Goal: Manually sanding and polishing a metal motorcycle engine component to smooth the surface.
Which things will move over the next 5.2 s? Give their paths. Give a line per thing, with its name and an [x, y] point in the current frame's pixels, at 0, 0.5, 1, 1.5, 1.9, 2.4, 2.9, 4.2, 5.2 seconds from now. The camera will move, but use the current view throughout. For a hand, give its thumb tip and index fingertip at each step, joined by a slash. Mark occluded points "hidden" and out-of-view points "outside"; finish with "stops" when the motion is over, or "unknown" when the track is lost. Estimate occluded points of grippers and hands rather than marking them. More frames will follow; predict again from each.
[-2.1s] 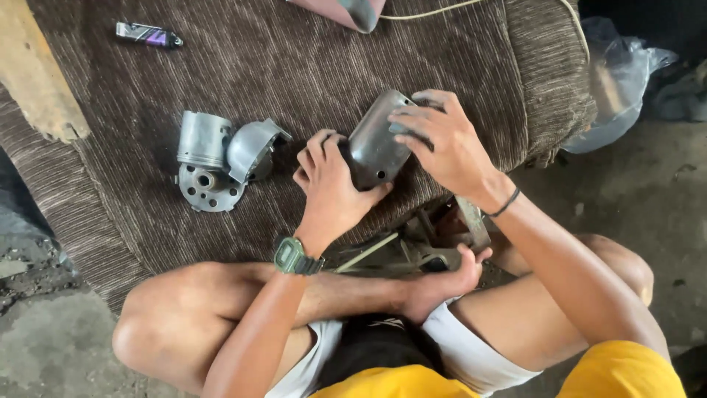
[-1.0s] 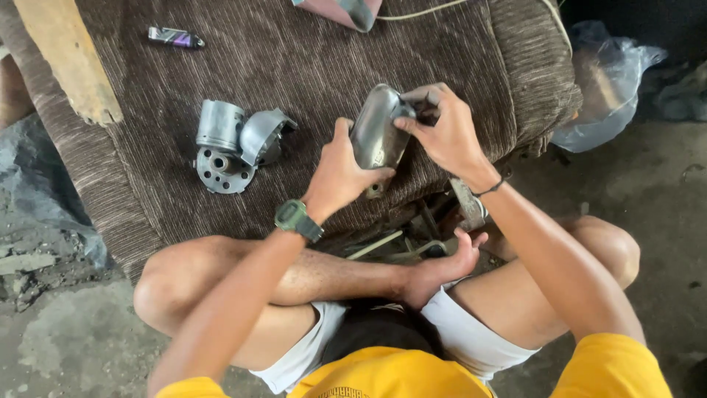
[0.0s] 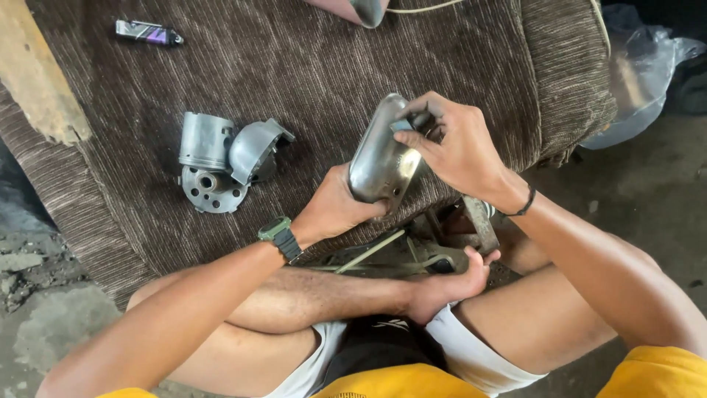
left hand: [390, 210]/[387, 191] [393, 213]/[362, 158] [387, 220]/[384, 176] [386, 216]/[379, 172] [387, 220]/[376, 174] [390, 220]/[373, 175] stops
right hand: [396, 132]/[402, 117] [389, 133]/[402, 111] [372, 166]/[410, 79] [371, 178]/[394, 93] [383, 140]/[426, 52] [382, 138]/[421, 53] [386, 153]/[410, 71] [365, 185]/[391, 100] [389, 127]/[443, 45]

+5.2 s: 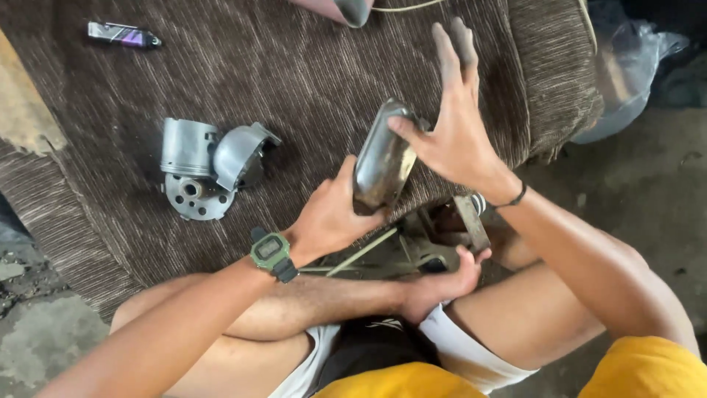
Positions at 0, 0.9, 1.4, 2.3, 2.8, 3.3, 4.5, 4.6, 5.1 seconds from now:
small blue-grey sandpaper piece: [394, 122] [393, 129] [392, 133] hidden hidden hidden hidden hidden [390, 136]
left hand: [382, 216]/[365, 174] [382, 216]/[368, 172] [380, 220]/[369, 175] [382, 219]/[368, 173] [384, 219]/[368, 173] [379, 221]/[369, 173] [372, 220]/[355, 172] [371, 222]/[355, 171] [368, 220]/[351, 167]
right hand: [383, 119]/[439, 31] [383, 146]/[427, 51] [381, 130]/[438, 35] [381, 154]/[408, 71] [379, 158]/[416, 66] [376, 147]/[430, 39] [378, 156]/[412, 40] [384, 143]/[424, 32] [379, 142]/[427, 25]

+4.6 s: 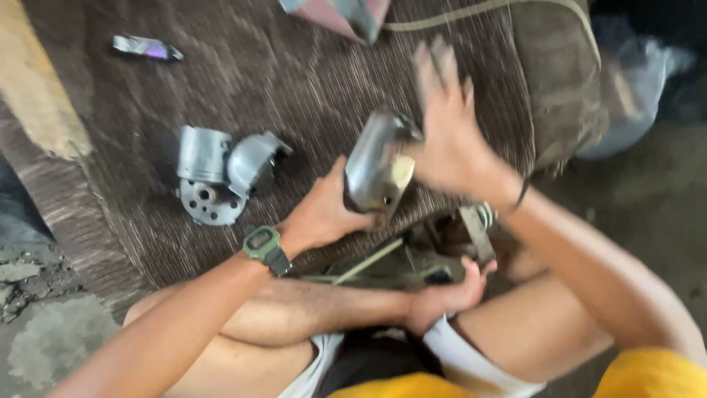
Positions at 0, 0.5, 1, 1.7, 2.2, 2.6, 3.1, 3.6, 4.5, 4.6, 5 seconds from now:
small blue-grey sandpaper piece: hidden [394, 144] hidden hidden hidden hidden [394, 166] [389, 166] [403, 166] [404, 166] [405, 174]
left hand: [375, 225]/[360, 177] [373, 224]/[357, 174] [371, 223]/[355, 174] [366, 222]/[354, 171] [370, 224]/[355, 175] [366, 220]/[352, 173] [364, 225]/[346, 177] [362, 213]/[309, 198] [469, 298]/[453, 222] [472, 289]/[450, 214] [493, 277]/[456, 201]
right hand: [389, 150]/[426, 46] [384, 150]/[429, 41] [382, 156]/[414, 50] [371, 194]/[382, 102] [387, 177]/[404, 79] [405, 158]/[427, 59] [391, 170]/[414, 71] [391, 169]/[400, 78] [397, 174]/[412, 92] stops

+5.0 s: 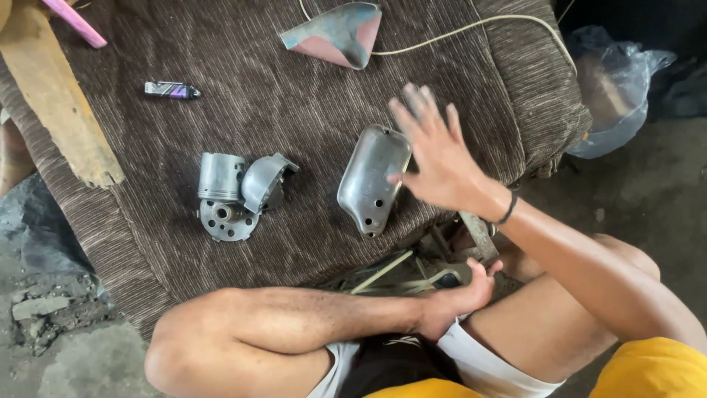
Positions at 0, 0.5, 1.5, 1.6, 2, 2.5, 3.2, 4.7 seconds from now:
curved silver metal cover with holes: [373, 179] [373, 179] [365, 169] [365, 168] [369, 169] stops
small blue-grey sandpaper piece: [394, 175] [388, 167] [376, 157] [374, 161] hidden hidden hidden hidden
left hand: [472, 251]/[434, 187] [455, 233]/[399, 176] [378, 223]/[334, 168] [377, 223]/[334, 166] [377, 227]/[335, 167] [376, 230]/[338, 168] [376, 231]/[331, 167] [381, 226]/[333, 168]
right hand: [388, 178]/[395, 101] [383, 168]/[397, 87] [372, 177]/[369, 163] [375, 186]/[368, 162] [384, 209]/[371, 154] [384, 199]/[372, 150] [368, 234]/[354, 188] [371, 216]/[357, 170]

